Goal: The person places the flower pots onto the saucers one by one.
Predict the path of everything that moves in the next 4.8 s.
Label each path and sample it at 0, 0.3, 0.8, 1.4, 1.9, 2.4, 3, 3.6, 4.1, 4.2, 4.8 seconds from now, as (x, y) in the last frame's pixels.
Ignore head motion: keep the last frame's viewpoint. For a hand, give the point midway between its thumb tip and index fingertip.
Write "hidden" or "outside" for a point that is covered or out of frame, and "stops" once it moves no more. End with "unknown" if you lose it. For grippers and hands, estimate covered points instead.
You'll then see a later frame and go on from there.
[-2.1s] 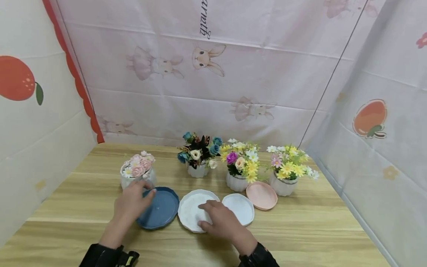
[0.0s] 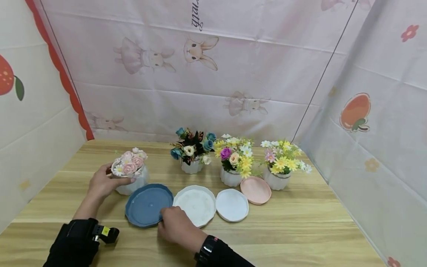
blue saucer: (149, 205) (149, 205) (148, 205) (151, 204) (141, 212) (129, 215) (128, 216) stops
right hand: (160, 221) (164, 210) (168, 206) (171, 206) (165, 209) (155, 212) (149, 213) stops

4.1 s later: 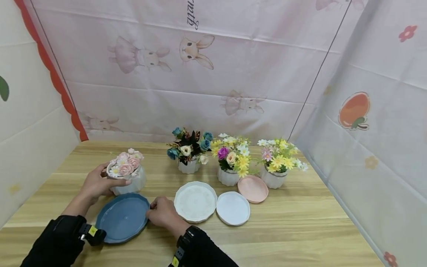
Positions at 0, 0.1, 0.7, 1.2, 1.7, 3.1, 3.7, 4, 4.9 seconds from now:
blue saucer: (123, 218) (123, 218) (123, 218) (122, 218) (123, 219) (122, 223) (122, 222) (117, 213) (113, 205)
white pot of pale pink roses: (127, 174) (127, 173) (122, 170) (120, 174) (122, 189) (123, 209) (122, 208) (116, 200) (112, 192)
left hand: (116, 170) (116, 170) (109, 167) (106, 171) (108, 184) (111, 204) (110, 203) (103, 195) (98, 186)
right hand: (146, 210) (146, 211) (146, 211) (146, 211) (146, 211) (146, 211) (144, 212) (139, 206) (134, 200)

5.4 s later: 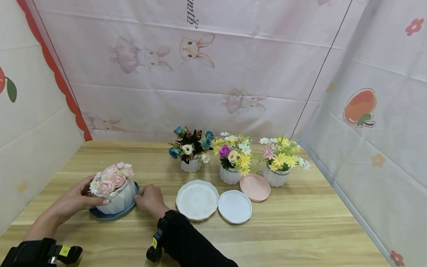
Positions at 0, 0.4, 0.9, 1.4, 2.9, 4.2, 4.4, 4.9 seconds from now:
left hand: (100, 184) (101, 184) (100, 186) (92, 201) (107, 218) (156, 204) (159, 202) (166, 195)
right hand: (138, 199) (139, 200) (144, 203) (148, 203) (172, 199) (188, 188) (190, 185) (195, 178)

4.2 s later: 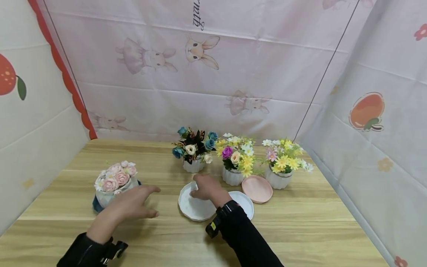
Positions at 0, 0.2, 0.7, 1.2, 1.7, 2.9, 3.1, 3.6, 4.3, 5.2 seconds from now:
large white scalloped saucer: (199, 200) (199, 200) (199, 200) (199, 200) (199, 200) (200, 196) (200, 195) (194, 194) (176, 191) (171, 195)
left hand: (158, 202) (161, 200) (169, 195) (176, 197) (178, 195) (179, 193) (180, 192) (173, 192) (153, 188) (149, 193)
right hand: (190, 187) (192, 185) (197, 178) (197, 173) (195, 165) stops

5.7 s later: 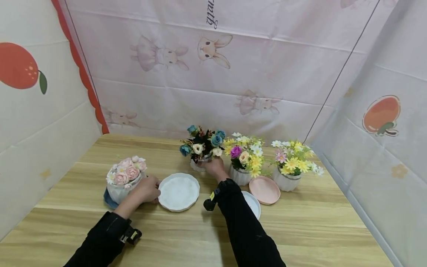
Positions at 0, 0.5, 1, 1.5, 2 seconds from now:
white pot of teal and cream roses: (202, 149) (201, 150) (201, 148) (200, 150) (192, 155)
right hand: (200, 156) (200, 159) (197, 157) (196, 160) (189, 165)

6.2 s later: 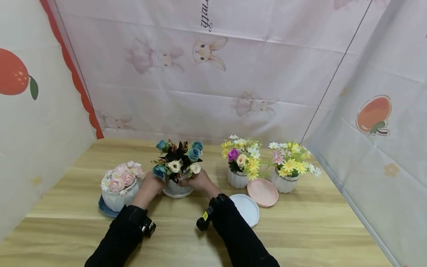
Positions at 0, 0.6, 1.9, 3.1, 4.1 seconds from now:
right hand: (177, 175) (189, 186) (204, 187) (221, 193) (234, 189)

